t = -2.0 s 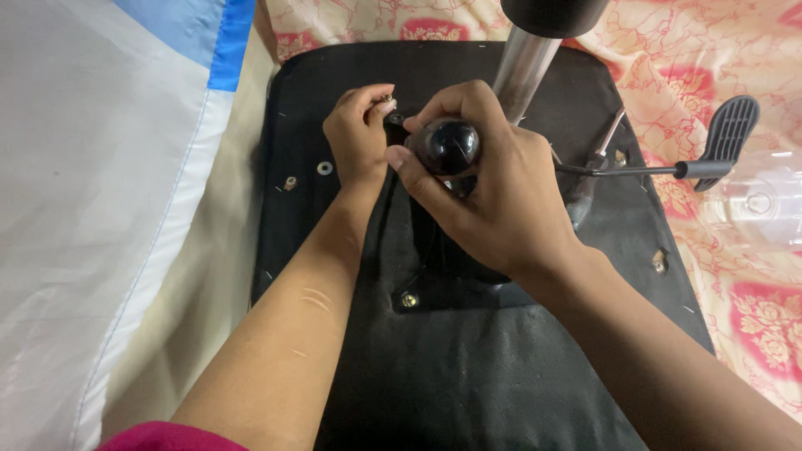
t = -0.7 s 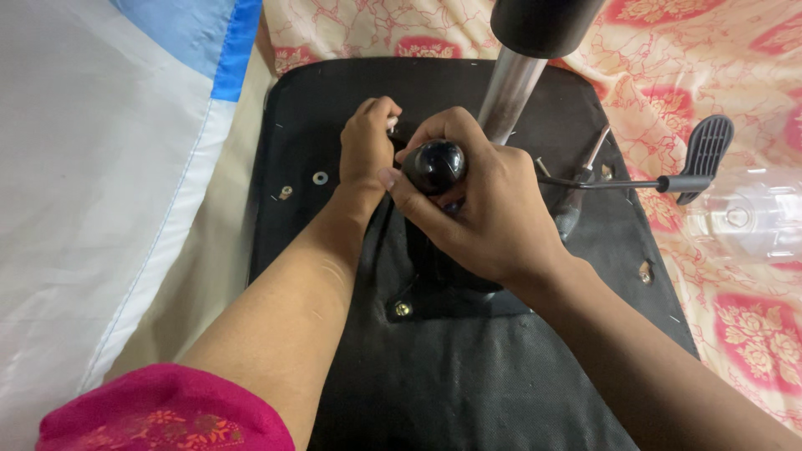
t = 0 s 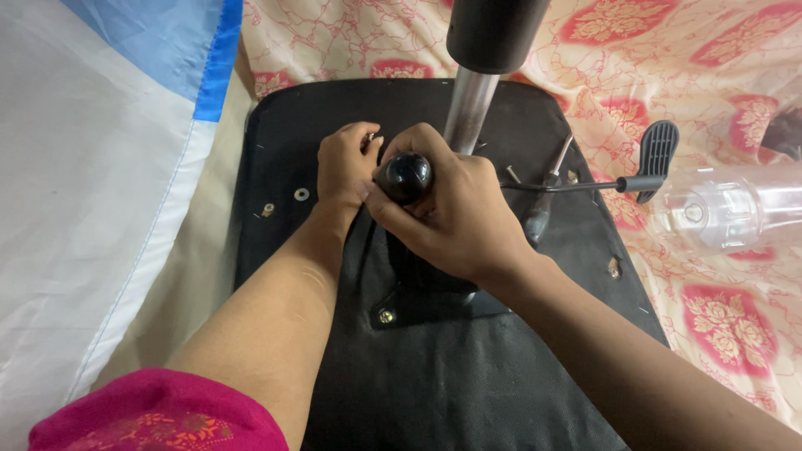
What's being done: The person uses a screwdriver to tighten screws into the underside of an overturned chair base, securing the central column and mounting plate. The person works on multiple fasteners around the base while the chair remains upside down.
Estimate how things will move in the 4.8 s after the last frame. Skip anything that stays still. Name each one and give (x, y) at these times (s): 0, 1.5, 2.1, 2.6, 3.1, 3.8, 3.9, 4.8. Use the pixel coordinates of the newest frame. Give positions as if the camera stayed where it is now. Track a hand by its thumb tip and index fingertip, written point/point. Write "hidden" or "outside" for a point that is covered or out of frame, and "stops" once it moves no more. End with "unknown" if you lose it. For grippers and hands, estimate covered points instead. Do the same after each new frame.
black-handled screwdriver: (403, 179) (403, 188) (404, 193) (403, 196) (405, 194) (401, 195) (403, 198) (374, 85)
left hand: (376, 137)/(375, 126) (369, 136)/(369, 125) (370, 136)/(368, 138) (375, 143)/(365, 143) (372, 139)/(372, 137) (373, 140)/(367, 143) (374, 139)/(367, 141) (373, 146)/(367, 135)
right hand: (366, 196)/(394, 159) (363, 204)/(391, 165) (365, 210)/(394, 173) (369, 215)/(395, 171) (371, 209)/(394, 168) (373, 214)/(396, 172) (368, 214)/(396, 170) (358, 68)/(407, 25)

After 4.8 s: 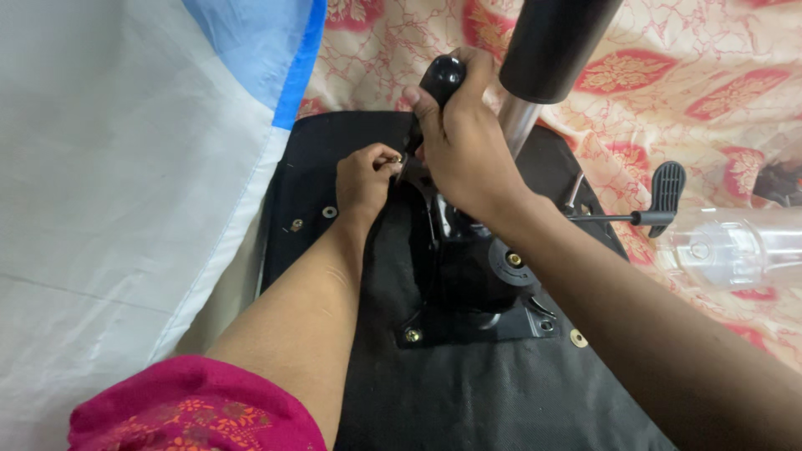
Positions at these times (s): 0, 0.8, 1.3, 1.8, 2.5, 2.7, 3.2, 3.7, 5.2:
black-handled screwdriver: (426, 110) (417, 71) (423, 59) (421, 58) (420, 63) stops
right hand: (416, 96)/(457, 63) (405, 39)/(442, 15) (402, 33)/(444, 3) (402, 22)/(441, 2) (403, 30)/(440, 8) (406, 28)/(441, 9) (407, 29)/(443, 11) (406, 30)/(443, 14) (407, 36)/(444, 12)

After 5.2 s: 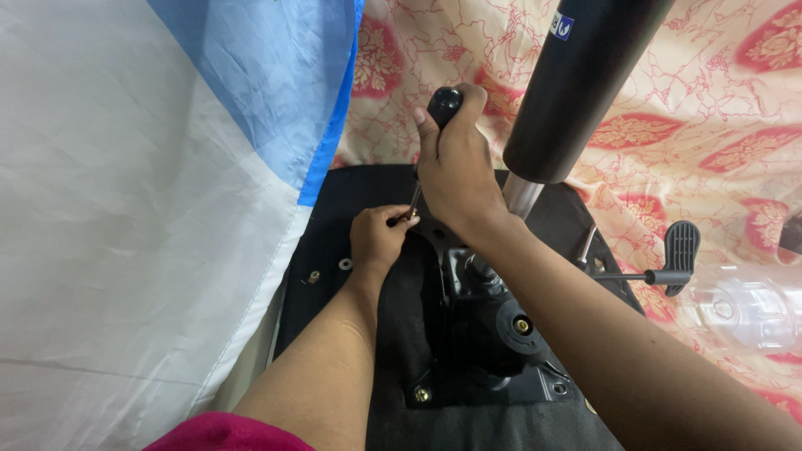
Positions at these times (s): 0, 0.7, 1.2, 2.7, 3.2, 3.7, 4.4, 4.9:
left hand: (416, 217)/(411, 206) (417, 217)/(410, 208) (416, 218)/(410, 209) (423, 210)/(410, 188) (438, 167)/(431, 148) (447, 144)/(436, 115) (459, 112)/(461, 122) (457, 115)/(462, 122)
right hand: (421, 113)/(455, 91) (422, 112)/(455, 94) (421, 115)/(453, 97) (412, 106)/(458, 81) (429, 76)/(464, 53) (426, 93)/(435, 51) (441, 94)/(426, 56) (437, 90)/(434, 47)

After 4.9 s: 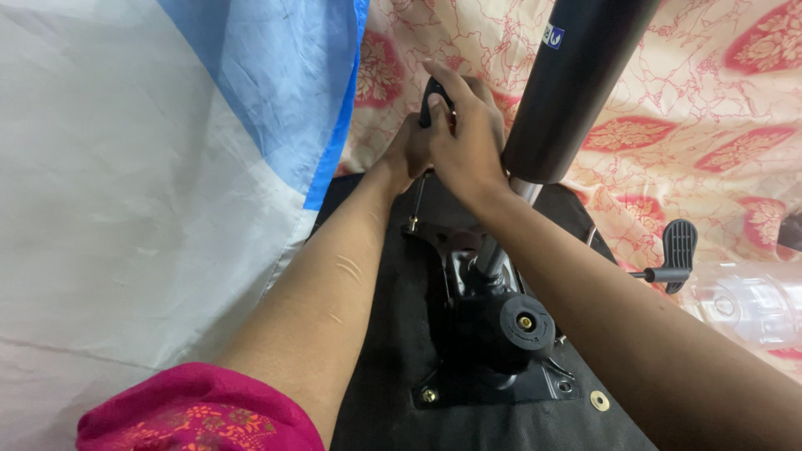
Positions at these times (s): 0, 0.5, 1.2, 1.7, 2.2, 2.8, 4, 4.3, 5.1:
black-handled screwdriver: (429, 133) (431, 129) (427, 128) (427, 132) (442, 129) (432, 133) (442, 128) (440, 129) (450, 139)
left hand: (454, 123)/(460, 130) (445, 123)/(455, 130) (442, 104)/(454, 111) (428, 101)/(460, 109) (466, 118)/(453, 112) (473, 142)/(463, 148) (465, 140)/(461, 156) (463, 134)/(459, 139) (458, 191)/(442, 171)
right hand: (432, 100)/(428, 59) (432, 116)/(437, 69) (410, 114)/(431, 73) (406, 111)/(440, 73) (422, 83)/(446, 78) (426, 42)/(425, 106) (432, 56)/(438, 75) (418, 108)/(450, 71) (425, 76)/(458, 81)

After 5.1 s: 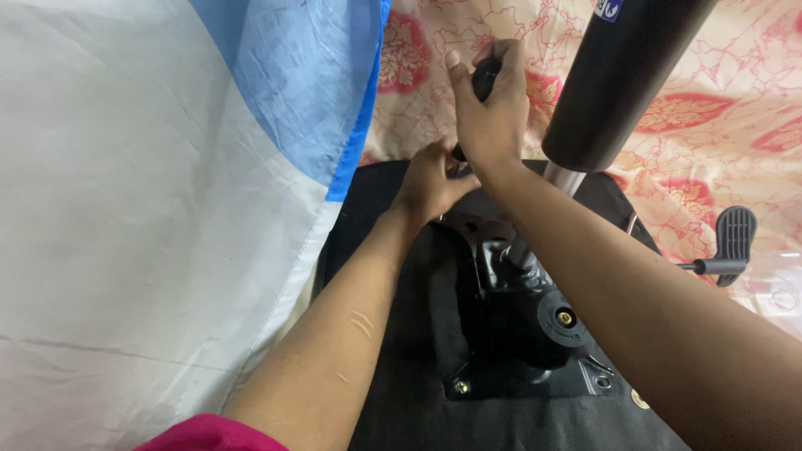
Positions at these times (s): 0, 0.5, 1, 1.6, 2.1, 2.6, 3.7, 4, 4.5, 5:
black-handled screwdriver: (471, 123) (455, 116) (474, 120) (454, 118) (486, 144) (535, 292) (541, 291) (548, 291) stops
left hand: (478, 178)/(462, 157) (447, 207)/(436, 203) (443, 208)/(435, 205) (441, 205)/(435, 202) (443, 206)/(442, 198) (440, 204)/(445, 202) (449, 202)/(443, 207) (454, 195)/(432, 200) (457, 202)/(432, 211) (449, 201)/(432, 206)
right hand: (445, 56)/(481, 59) (438, 71)/(455, 74) (455, 62)/(477, 71) (428, 65)/(441, 87) (450, 115)/(458, 136) (498, 257)/(498, 272) (506, 258)/(505, 278) (512, 258)/(511, 274) (520, 266)/(517, 281) (515, 264)/(512, 280)

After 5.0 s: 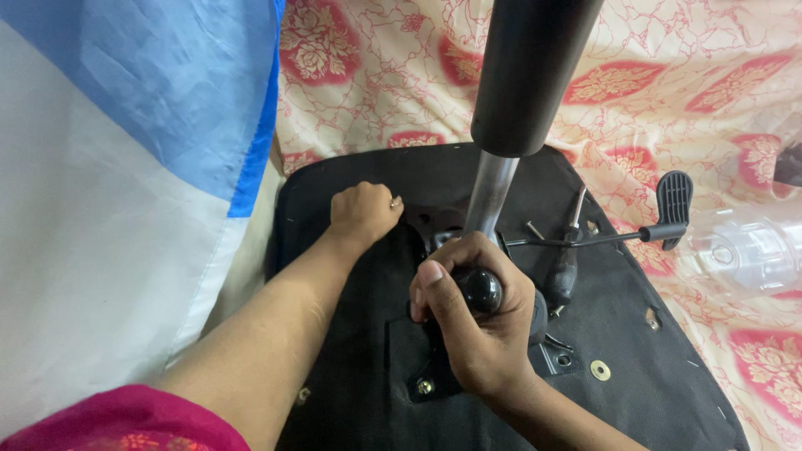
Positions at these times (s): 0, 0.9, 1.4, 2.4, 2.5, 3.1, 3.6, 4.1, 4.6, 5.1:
black-handled screwdriver: (470, 293) (467, 294) (470, 300) (470, 291) (470, 294) (466, 293) (451, 380) (416, 334) (417, 330) (417, 327)
right hand: (431, 267)/(432, 283) (424, 266)/(425, 282) (429, 273)/(429, 289) (429, 270)/(432, 283) (428, 269)/(428, 284) (426, 267)/(427, 284) (413, 381)/(431, 368) (425, 401)/(410, 372) (424, 387)/(415, 363) (424, 384)/(413, 363)

